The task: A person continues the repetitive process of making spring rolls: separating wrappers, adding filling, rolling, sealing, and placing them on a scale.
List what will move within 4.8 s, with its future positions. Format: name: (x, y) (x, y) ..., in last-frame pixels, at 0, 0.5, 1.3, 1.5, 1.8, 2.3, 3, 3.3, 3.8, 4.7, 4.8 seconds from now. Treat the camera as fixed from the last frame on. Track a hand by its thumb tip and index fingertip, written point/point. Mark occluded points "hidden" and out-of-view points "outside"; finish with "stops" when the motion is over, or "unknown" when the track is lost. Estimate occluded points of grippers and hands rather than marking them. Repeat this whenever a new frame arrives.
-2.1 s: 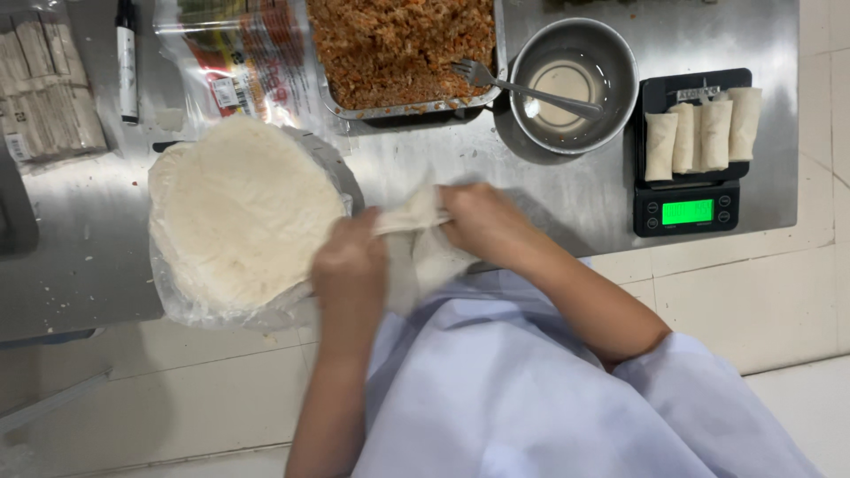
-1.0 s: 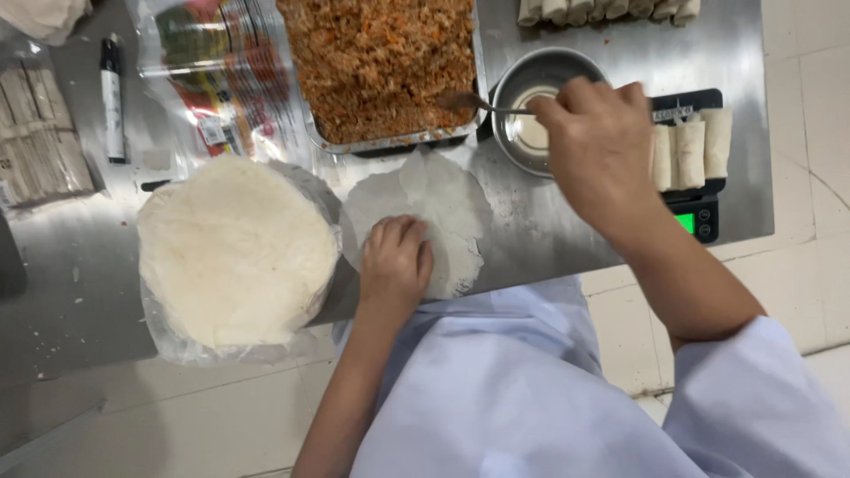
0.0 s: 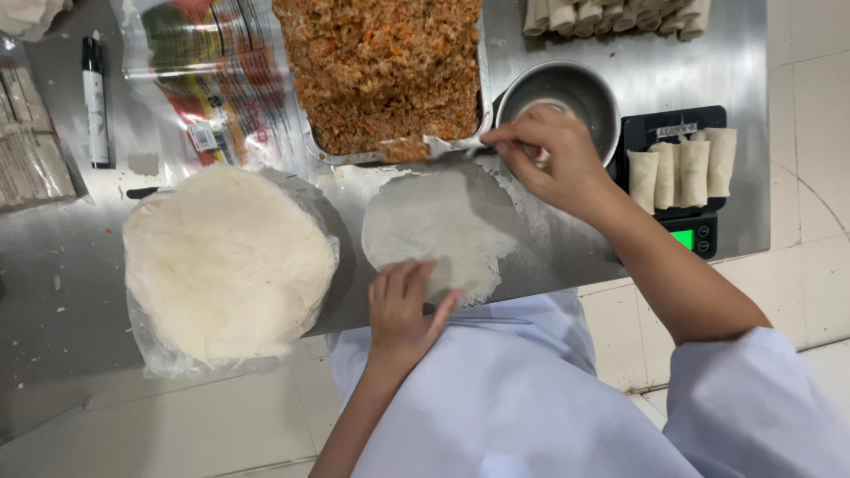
metal fork: (465, 143) (489, 248) (502, 135) stops
spring roll wrapper: (438, 236) (439, 229) (448, 241) (445, 260) (438, 257) (406, 264) (419, 253) (419, 248) (411, 243) (417, 271) (418, 276)
left hand: (459, 293)/(435, 265) (466, 311)/(458, 289) (431, 273)/(425, 251) (427, 306)/(419, 296) (449, 285)/(458, 269) (387, 310)/(375, 304) (424, 283)/(430, 273) (420, 277)/(415, 266) (403, 255)/(394, 241) (402, 263)/(417, 231) (398, 259)/(412, 227)
right hand: (501, 148)/(486, 143) (527, 241)/(521, 249) (436, 288)/(438, 277) (460, 287)/(457, 284) (477, 268)/(487, 248) (420, 299)/(428, 286) (433, 274)/(434, 270) (431, 270)/(429, 263) (413, 249)/(408, 239) (492, 232)/(502, 232) (440, 256)/(452, 276)

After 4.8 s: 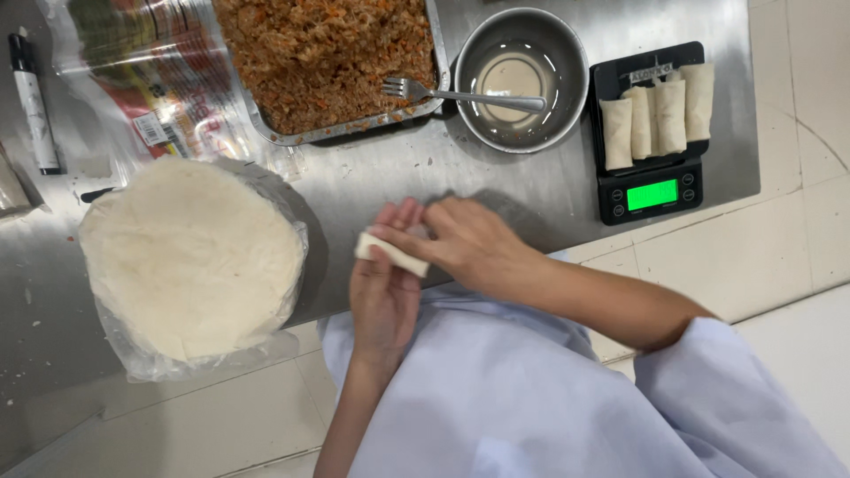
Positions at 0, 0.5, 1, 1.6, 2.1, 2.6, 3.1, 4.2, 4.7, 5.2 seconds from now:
spring roll wrapper: (393, 255) (389, 251) (371, 251) (423, 216) (505, 207) (716, 115) (681, 112) (656, 119) stops
spring roll wrapper: hidden hidden hidden hidden hidden hidden hidden (208, 274) (396, 225) (410, 212)
left hand: (370, 239)/(385, 205) (369, 282)/(359, 270) (372, 267)/(362, 255) (457, 266)/(401, 233) (472, 244)/(477, 236) (315, 315)/(304, 309) (325, 330)/(310, 316) (190, 303)/(191, 292) (333, 287)/(330, 279) (393, 215)/(395, 184)
right hand: (411, 232)/(427, 252) (392, 267)/(388, 261) (375, 258)/(375, 249) (430, 225)/(418, 202) (495, 228)/(503, 186) (694, 142)/(725, 107) (657, 149)/(664, 133) (506, 139)/(504, 121) (445, 235)/(427, 200) (490, 76)/(481, 82)

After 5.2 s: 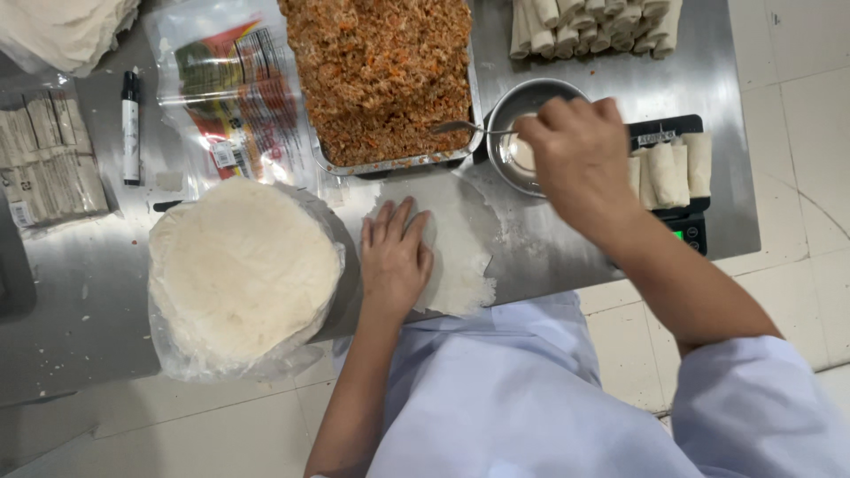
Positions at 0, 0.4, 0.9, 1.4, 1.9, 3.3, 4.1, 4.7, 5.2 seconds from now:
metal fork: (494, 131) (469, 125) (457, 147) (475, 252) (430, 142) (485, 148) stops
spring roll wrapper: (438, 242) (431, 240) (424, 252) (427, 246) (428, 247) (428, 236) (409, 241) (419, 236) (405, 241)
left hand: (422, 243)/(426, 216) (424, 238)/(417, 208) (453, 321)/(452, 309) (446, 320)/(447, 305) (441, 315)/(440, 302) (413, 286)/(406, 282) (432, 273)/(436, 260) (432, 272)/(437, 259) (400, 291)/(397, 285)
right hand: (522, 128)/(514, 132) (505, 127)/(488, 127) (488, 149)/(479, 142) (512, 246)/(497, 246) (462, 128)/(448, 137) (440, 269)/(439, 266) (397, 175)/(403, 176) (467, 254)/(463, 253) (422, 275)/(420, 265)

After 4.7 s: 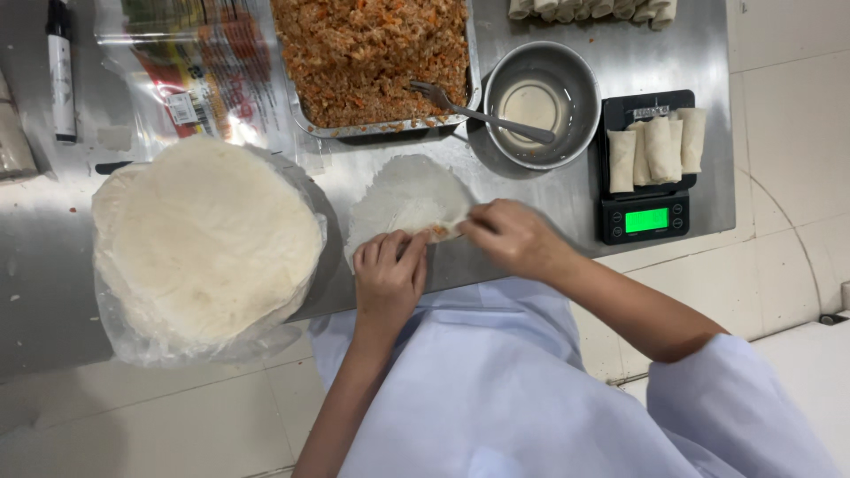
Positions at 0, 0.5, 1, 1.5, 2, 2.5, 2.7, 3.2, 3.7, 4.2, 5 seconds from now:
spring roll wrapper: (409, 210) (395, 215) (406, 199) (402, 193) (396, 197) (427, 237) (423, 238) (390, 236) (400, 243) (397, 231) (641, 157)
left hand: (422, 248)/(427, 235) (388, 268)/(385, 262) (410, 245)/(407, 237) (399, 236)/(399, 220) (389, 215)/(379, 205) (417, 231)/(427, 214) (414, 230)/(426, 217) (373, 225)/(386, 203) (361, 239)/(357, 229) (387, 246)/(382, 232) (600, 194)/(595, 161)
right hand: (461, 229)/(456, 228) (413, 251)/(410, 240) (418, 236)/(416, 228) (415, 223)/(410, 215) (402, 211)/(394, 202) (466, 230)/(460, 212) (512, 170)/(526, 158) (447, 234)/(416, 227) (415, 247)/(413, 242) (407, 229)/(405, 223) (626, 190)/(637, 177)

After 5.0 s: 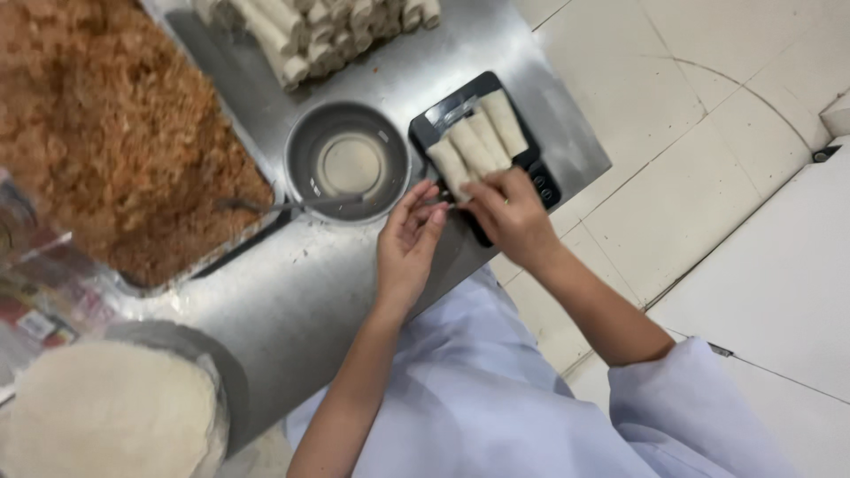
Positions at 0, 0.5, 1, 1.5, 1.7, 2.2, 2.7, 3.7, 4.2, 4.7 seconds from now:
spring roll wrapper: (452, 170) (451, 166) (434, 187) stops
spring roll wrapper: hidden hidden hidden hidden hidden hidden hidden (289, 371) (285, 344) (309, 328)
thin stack of round wrappers: (113, 414) (113, 414) (116, 431) (105, 431) (168, 417) (287, 343) (295, 340) (333, 358) (230, 400) (98, 451)
left hand: (441, 216)/(426, 184) (472, 194)/(444, 158) (190, 376)/(113, 398) (132, 463)/(112, 442) outside (286, 433)/(271, 419) (303, 427)/(284, 417) (287, 413)/(279, 407) (165, 434)/(177, 435) (236, 382)/(254, 348)
right hand: (463, 200)/(464, 186) (481, 178)/(484, 161) (402, 261)/(393, 249) (269, 396)/(248, 385) outside (278, 426)/(272, 421) (274, 432)/(275, 427) (295, 376)/(286, 369) (302, 328)/(278, 315) (279, 296)/(266, 269)

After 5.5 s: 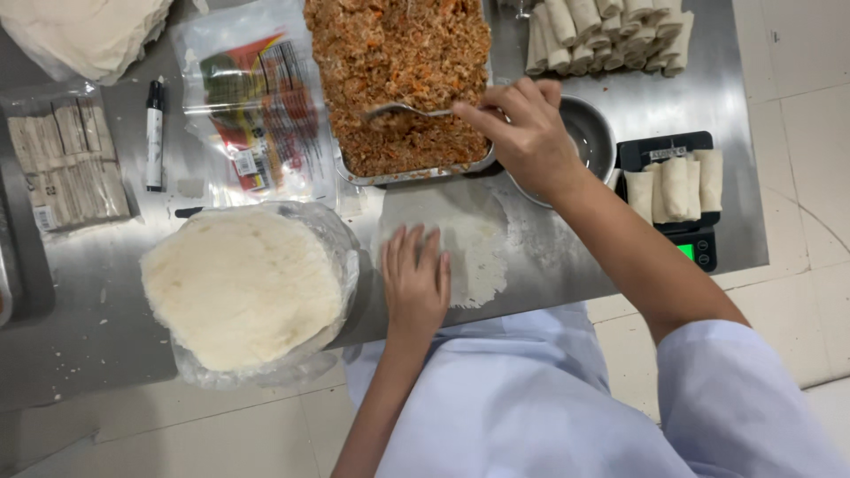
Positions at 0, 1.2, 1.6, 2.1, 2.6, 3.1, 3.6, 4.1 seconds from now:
metal fork: (438, 113) (483, 267) (500, 141) (488, 156) stops
spring roll wrapper: (651, 195) (651, 195) (637, 191) (622, 186) (656, 216) (668, 192) (657, 198) (657, 198)
spring roll wrapper: (445, 242) (443, 252) (453, 274) (449, 274) (446, 276) (456, 274) (457, 252) (446, 250)
left hand: (442, 252)/(436, 230) (465, 329)/(453, 313) (451, 336)/(459, 331) (445, 339)/(450, 331) (439, 336)/(450, 329) (454, 339)/(460, 326) (430, 268)/(421, 261) (427, 286)/(422, 283)
right hand: (483, 105)/(459, 112) (526, 258)/(513, 262) (519, 148)/(513, 148) (593, 216)/(609, 200) (658, 245)/(659, 228) (660, 219)/(662, 217) (442, 305)/(441, 289) (461, 264)/(463, 256)

